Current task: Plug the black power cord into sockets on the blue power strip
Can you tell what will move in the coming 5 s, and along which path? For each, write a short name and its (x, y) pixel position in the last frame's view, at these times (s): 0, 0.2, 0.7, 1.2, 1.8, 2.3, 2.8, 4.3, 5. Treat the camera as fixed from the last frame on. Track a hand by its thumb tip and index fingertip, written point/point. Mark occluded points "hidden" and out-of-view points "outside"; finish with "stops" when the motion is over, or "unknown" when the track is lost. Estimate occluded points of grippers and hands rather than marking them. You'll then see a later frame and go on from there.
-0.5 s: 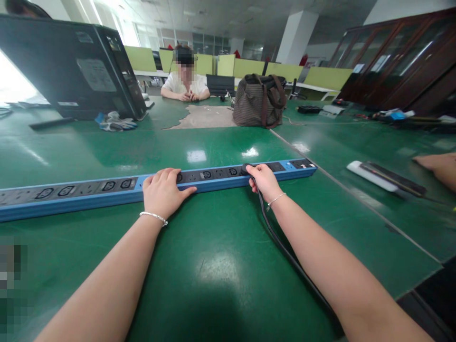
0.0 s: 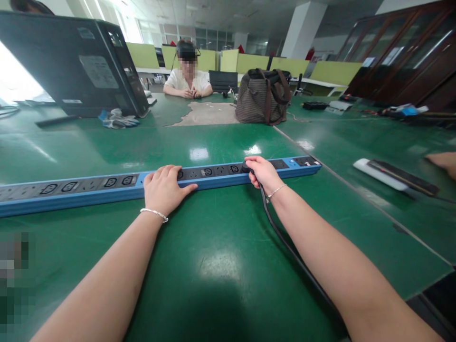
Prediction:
black power cord: (279, 236) (281, 233) (279, 239) (279, 239) (284, 243) (284, 239) (278, 225) (237, 252) (197, 252)
left hand: (195, 183)/(182, 168) (195, 183)/(182, 168) (197, 185)/(187, 167) (248, 185)/(244, 162) (249, 168)/(255, 162) (249, 166)/(255, 160) (242, 160)/(250, 151) (205, 162)/(207, 156) (188, 168)/(190, 159)
right hand: (248, 162)/(244, 160) (246, 162)/(243, 160) (266, 165)/(262, 159) (258, 169)/(251, 162) stops

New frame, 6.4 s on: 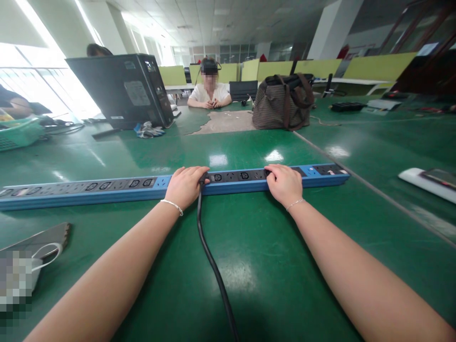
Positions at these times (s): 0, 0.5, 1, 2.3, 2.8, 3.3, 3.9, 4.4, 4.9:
black power cord: (209, 254) (210, 255) (210, 253) (168, 251) (153, 254) (153, 257) (153, 255) (157, 261) (158, 261)
left hand: (209, 180)/(209, 170) (209, 179)/(209, 169) (211, 182)/(211, 168) (167, 167)/(164, 155) (157, 179)/(156, 170) (162, 183)/(162, 172) (158, 173)/(161, 175) (163, 175)/(161, 182) (163, 175)/(162, 181)
right hand: (272, 174)/(264, 170) (232, 189)/(233, 173) (222, 190)/(220, 175) (223, 189)/(221, 174) unknown

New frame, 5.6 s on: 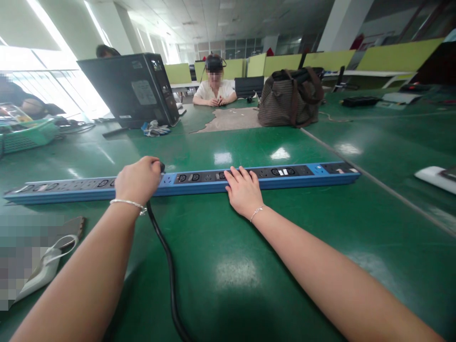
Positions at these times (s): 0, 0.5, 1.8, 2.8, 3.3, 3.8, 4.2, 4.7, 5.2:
black power cord: (167, 251) (120, 252) (115, 263) (118, 263) (113, 262) (112, 252) (130, 264) (145, 259) (147, 259)
left hand: (158, 162)/(157, 163) (123, 160)/(115, 164) (130, 175)/(123, 177) (129, 175)/(122, 178) (128, 174)/(122, 178) (100, 157)/(93, 160) (140, 170)/(136, 174) (162, 170)/(160, 172) (166, 172)/(162, 173)

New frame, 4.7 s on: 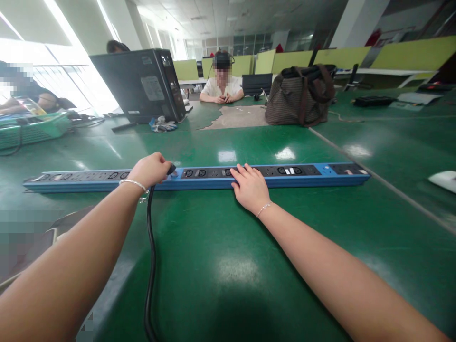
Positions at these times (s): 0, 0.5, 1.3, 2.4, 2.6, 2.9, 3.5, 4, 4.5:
black power cord: (153, 249) (154, 249) (156, 251) (156, 252) (159, 252) (154, 252) (159, 251) (162, 232) (173, 245)
left hand: (171, 165)/(168, 167) (174, 167)/(170, 168) (177, 167)/(172, 168) (177, 167)/(171, 169) (177, 167)/(172, 169) (176, 168)/(172, 169) (178, 168)/(173, 170) (144, 141)/(141, 141) (190, 168)/(189, 162)

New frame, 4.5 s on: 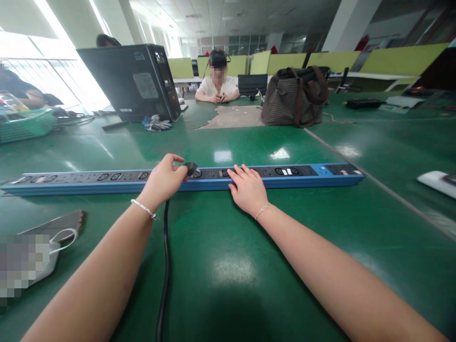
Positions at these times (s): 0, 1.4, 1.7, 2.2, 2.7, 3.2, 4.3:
black power cord: (167, 251) (188, 249) (187, 251) (189, 250) (190, 247) (193, 248) (202, 249)
left hand: (185, 169)/(184, 163) (206, 167)/(205, 165) (209, 168)/(206, 167) (212, 170)/(209, 170) (204, 165)/(207, 164) (203, 173)/(203, 168) (206, 182)/(204, 168)
right hand: (231, 184)/(228, 171) (230, 184)/(227, 171) (230, 184)/(227, 171) (230, 184)/(227, 171) (230, 185)/(228, 171) (208, 184)/(203, 171) (212, 178)/(203, 167)

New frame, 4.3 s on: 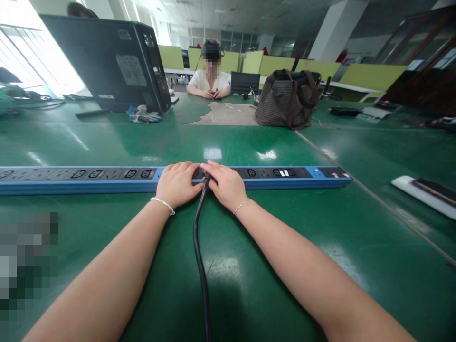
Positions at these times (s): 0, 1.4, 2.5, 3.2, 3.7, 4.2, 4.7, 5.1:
black power cord: (198, 255) (200, 253) (217, 249) (267, 248) (301, 247) (298, 247) (297, 250) (300, 251)
right hand: (209, 178)/(200, 166) (209, 174)/(201, 166) (219, 170)/(208, 161) unknown

